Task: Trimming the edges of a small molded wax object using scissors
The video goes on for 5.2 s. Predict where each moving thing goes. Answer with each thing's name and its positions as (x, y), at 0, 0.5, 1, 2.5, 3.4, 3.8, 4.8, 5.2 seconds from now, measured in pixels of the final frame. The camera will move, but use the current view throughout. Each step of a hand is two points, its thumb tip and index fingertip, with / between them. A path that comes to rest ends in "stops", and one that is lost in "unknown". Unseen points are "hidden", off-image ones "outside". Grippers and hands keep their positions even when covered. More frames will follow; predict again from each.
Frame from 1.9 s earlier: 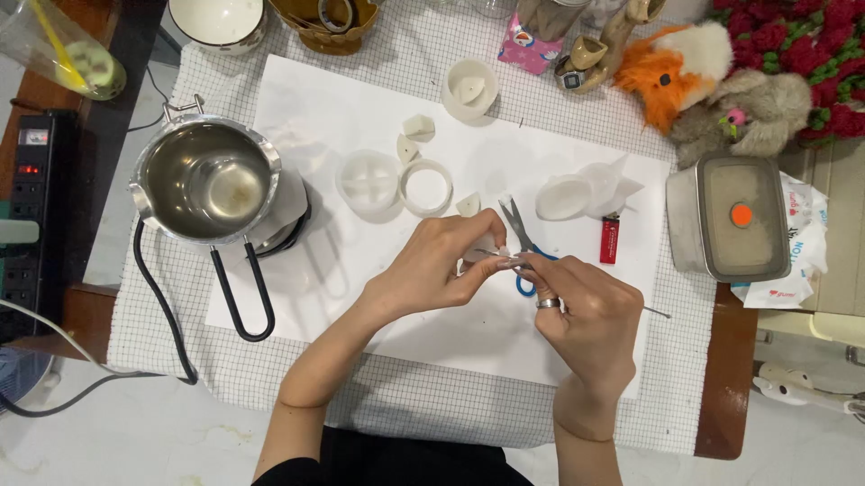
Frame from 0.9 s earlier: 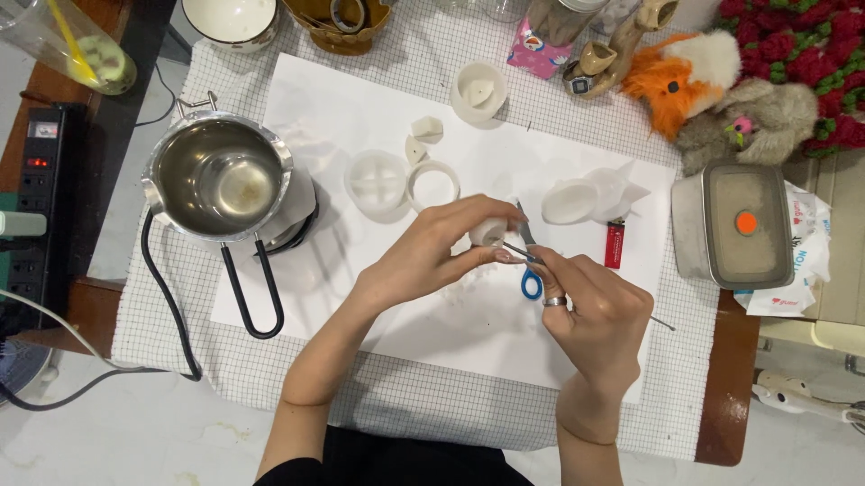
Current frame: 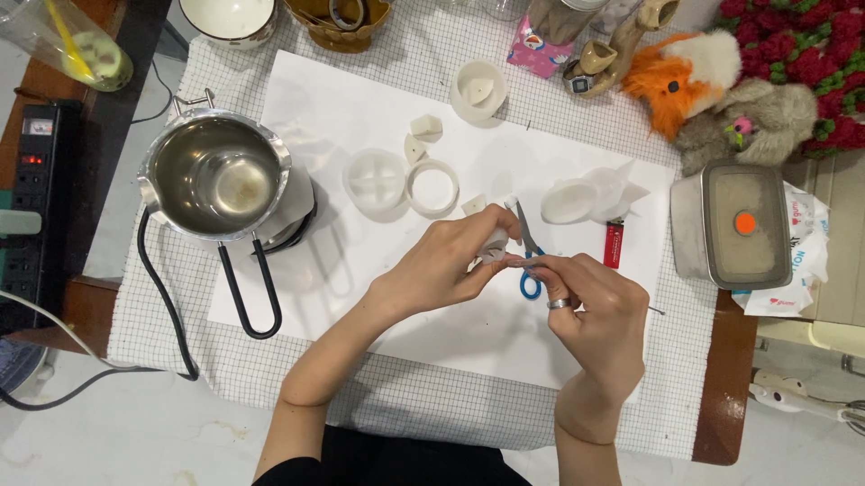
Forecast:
small round white wax candle: (492, 244) (479, 262) (478, 244) (480, 268) (492, 235) (496, 235) (486, 247) (481, 248)
left hand: (518, 259)/(518, 235) (507, 266)/(497, 265) (499, 272)/(491, 225) (510, 270)/(503, 270) (519, 256)/(521, 219) (516, 251)/(516, 225) (505, 280)/(511, 238) (510, 268)/(524, 236)

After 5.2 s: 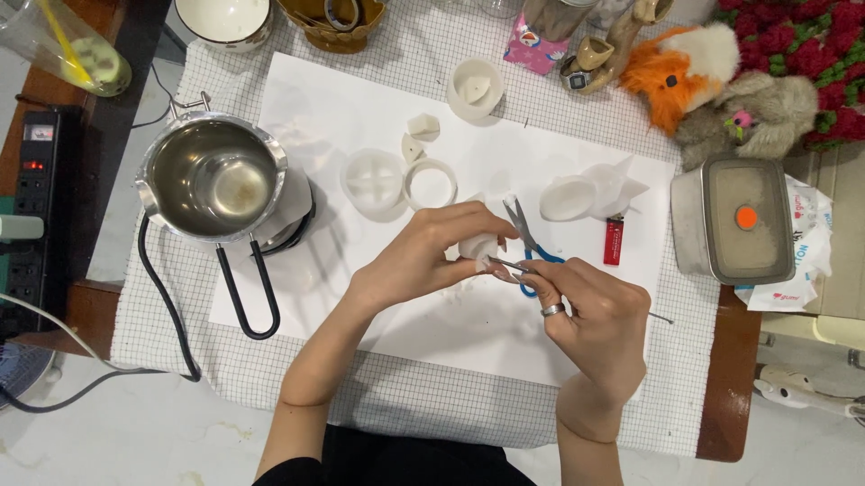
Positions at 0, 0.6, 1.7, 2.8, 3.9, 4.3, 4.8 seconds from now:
small round white wax candle: (477, 247) (480, 255) (482, 245) (497, 254) (458, 271) (458, 258) (479, 249)
long thin metal carving tool: (578, 289) (581, 283) (586, 285) (590, 286) (591, 295) (603, 290) (589, 287)
left hand: (506, 267)/(520, 234) (502, 263)/(497, 261) (503, 291)/(505, 236) (520, 268)/(518, 259) (500, 273)/(483, 282) (487, 274)/(486, 252) (508, 281)/(522, 234)
right hand: (526, 269)/(530, 272) (528, 266)/(530, 268) (533, 263)/(534, 269) (535, 269)/(540, 273) (530, 281)/(531, 274) (547, 279)/(551, 271) (536, 272)/(541, 266)

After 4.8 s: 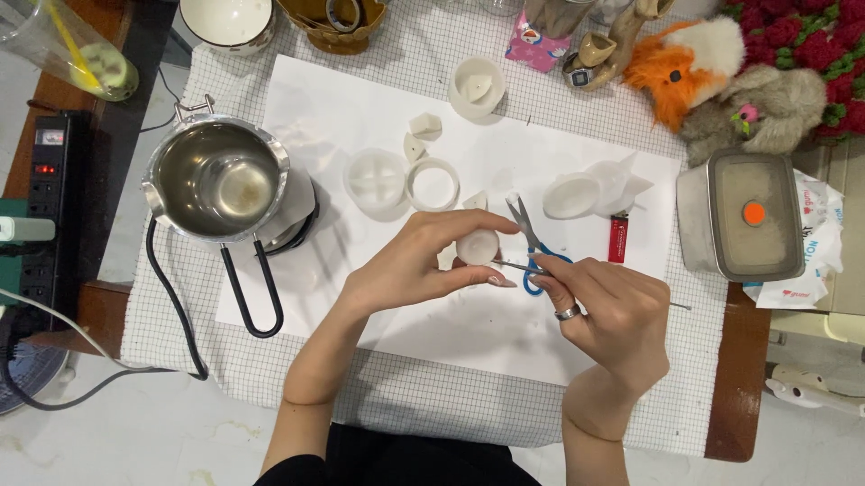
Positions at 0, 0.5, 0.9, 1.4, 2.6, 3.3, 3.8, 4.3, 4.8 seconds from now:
small round white wax candle: (477, 246) (486, 250) (490, 255) (477, 273) (499, 248) (468, 277) (465, 243) (460, 244) (471, 239)
long thin metal carving tool: (589, 283) (581, 282) (581, 283) (582, 288) (592, 286) (579, 290) (596, 288) (606, 290) (606, 287)
left hand: (506, 277)/(520, 230) (513, 278)/(523, 242) (510, 268)/(510, 253) (504, 277)/(493, 280) (527, 267)/(524, 242) (504, 284)/(475, 310) (508, 301)/(500, 250) (502, 258)/(489, 249) (501, 253)/(500, 215)
right hand: (536, 269)/(540, 263) (531, 268)/(529, 263) (531, 268)/(532, 269) (520, 276)/(526, 277) (540, 266)/(541, 273) (522, 282)/(524, 283) (546, 268)/(547, 263) (552, 275)/(553, 270) (568, 264)/(561, 252)

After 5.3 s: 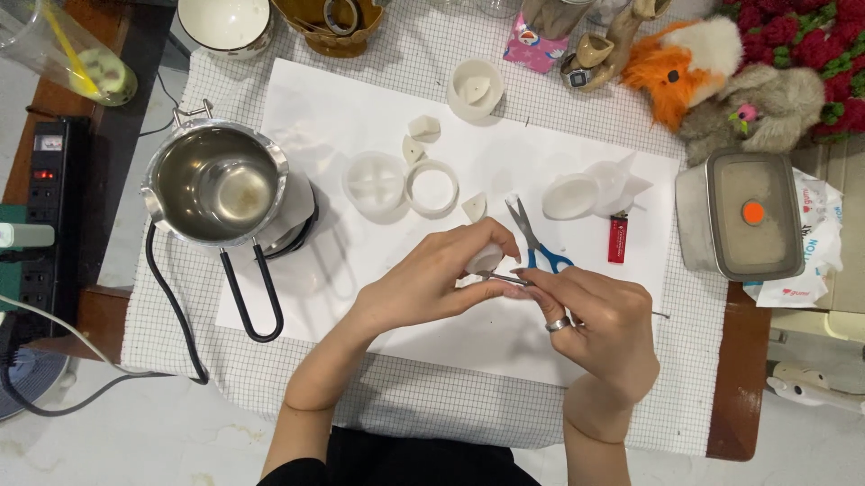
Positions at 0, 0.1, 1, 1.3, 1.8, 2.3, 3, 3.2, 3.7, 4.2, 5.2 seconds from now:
small round white wax candle: (485, 258) (489, 256) (483, 247) (475, 249) (469, 253) (471, 249) (465, 254) (457, 256) (450, 270) (470, 241) (487, 260)
long thin metal carving tool: (574, 294) (574, 287) (571, 272) (567, 274) (563, 270) (564, 267) (566, 263) (567, 268) (555, 273) (575, 279) (563, 281)
left hand: (518, 291)/(518, 252) (521, 281)/(520, 254) (512, 257)/(509, 240) (509, 253)/(502, 234) (502, 254)/(495, 240) (500, 248)/(495, 234) (501, 249)/(492, 243) (491, 257)/(478, 261) (483, 274)/(463, 293) (497, 276)/(509, 229) (500, 251)/(535, 223)
right hand: (528, 283)/(527, 280) (529, 275)/(529, 274) (524, 258)/(518, 259) (521, 257)/(518, 258) (514, 252)/(511, 255) (515, 250)/(509, 251) (511, 250)/(509, 248) (512, 248)/(504, 247) (512, 262)/(494, 257) (532, 262)/(525, 256) (525, 263)/(519, 269)

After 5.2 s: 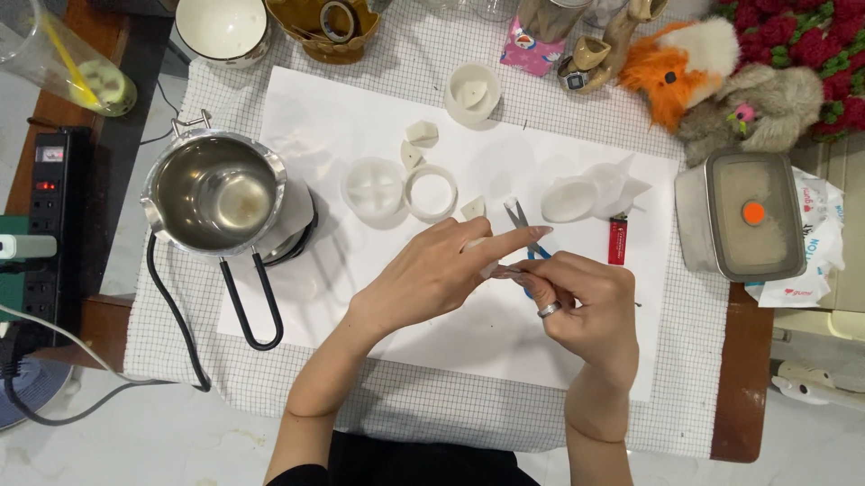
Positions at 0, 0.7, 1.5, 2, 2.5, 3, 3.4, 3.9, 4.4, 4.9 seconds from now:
small round white wax candle: (485, 266) (477, 271) (471, 278) (464, 270) (476, 246) (498, 248) (488, 250) (480, 275) (487, 252) (498, 241)
long thin metal carving tool: (562, 285) (568, 282) (577, 281) (597, 288) (601, 290) (578, 287) (582, 277) (582, 275) (593, 281) (594, 275)
left hand: (499, 256)/(533, 228) (495, 271)/(491, 275) (507, 303)/(481, 307) (503, 269)/(485, 279) (497, 276)/(504, 241) (517, 270)/(529, 238) (511, 261)/(513, 249) (503, 272)/(494, 284) (515, 286)/(506, 241) (520, 259)/(520, 236)
right hand: (524, 268)/(518, 273) (520, 268)/(523, 274) (520, 279)/(524, 275) (531, 277)/(536, 274) (552, 273)/(551, 267) (530, 272)/(531, 271) (529, 264)/(526, 266) (522, 271)/(528, 270) (534, 267)/(533, 262) (537, 262)/(536, 260)

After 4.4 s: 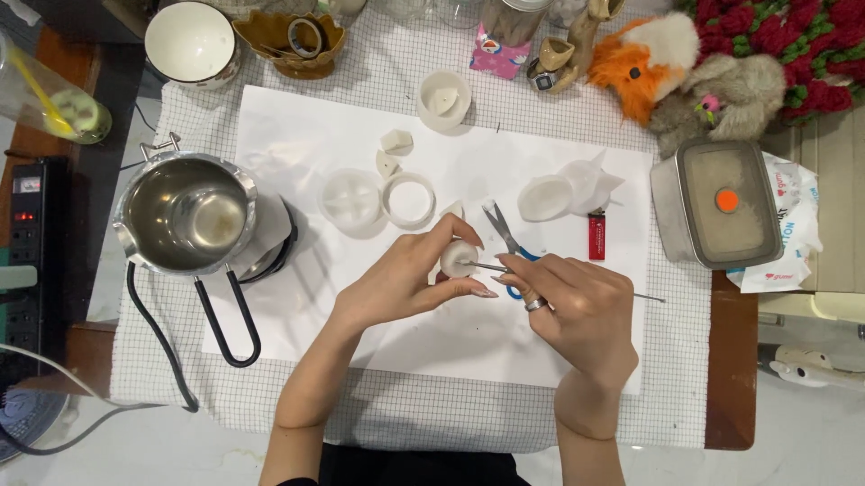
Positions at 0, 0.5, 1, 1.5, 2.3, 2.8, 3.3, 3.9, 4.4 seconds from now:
small round white wax candle: (458, 258) (469, 247) (456, 280) (450, 275) (436, 247) (445, 250) (462, 245) (464, 265) (463, 275)
long thin metal carving tool: (564, 281) (565, 275) (562, 281) (558, 276) (575, 296) (575, 264) (648, 313) (604, 335) (591, 351)
left hand: (487, 291)/(476, 246) (491, 263)/(490, 240) (485, 275)/(478, 283) (485, 302)/(478, 280) (482, 260)/(467, 240) (477, 262)/(474, 241) (481, 276)/(484, 220) (491, 285)/(493, 242) (498, 306)/(494, 253)
right hand: (505, 270)/(505, 265) (509, 265)/(509, 262) (508, 277)/(507, 274) (513, 271)/(505, 265) (515, 280)/(509, 271) (560, 273)/(569, 239) (599, 297)/(570, 278) (520, 306)/(531, 298) (526, 325)/(536, 317)

